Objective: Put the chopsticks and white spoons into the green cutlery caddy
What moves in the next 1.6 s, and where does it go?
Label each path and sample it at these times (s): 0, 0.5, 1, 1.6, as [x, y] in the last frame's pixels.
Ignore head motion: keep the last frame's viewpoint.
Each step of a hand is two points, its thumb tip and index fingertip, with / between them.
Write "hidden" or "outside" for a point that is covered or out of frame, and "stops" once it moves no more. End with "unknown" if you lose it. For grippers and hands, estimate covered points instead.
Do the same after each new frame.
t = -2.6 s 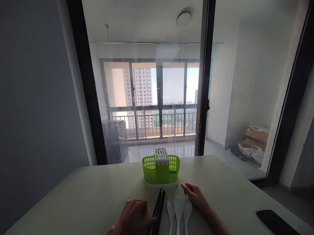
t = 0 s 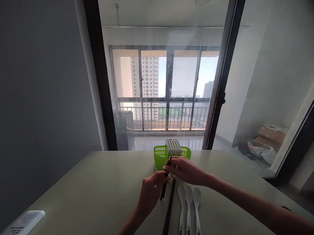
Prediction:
pair of black chopsticks: [166, 178] [164, 178] [163, 144] [163, 146]
left hand: [167, 176]/[169, 177] [165, 184]/[166, 183] [157, 183]/[160, 187] [135, 175]/[135, 192]
right hand: [164, 167]/[167, 174] [161, 166]/[166, 173] [164, 129]/[165, 135] [161, 133]/[164, 139]

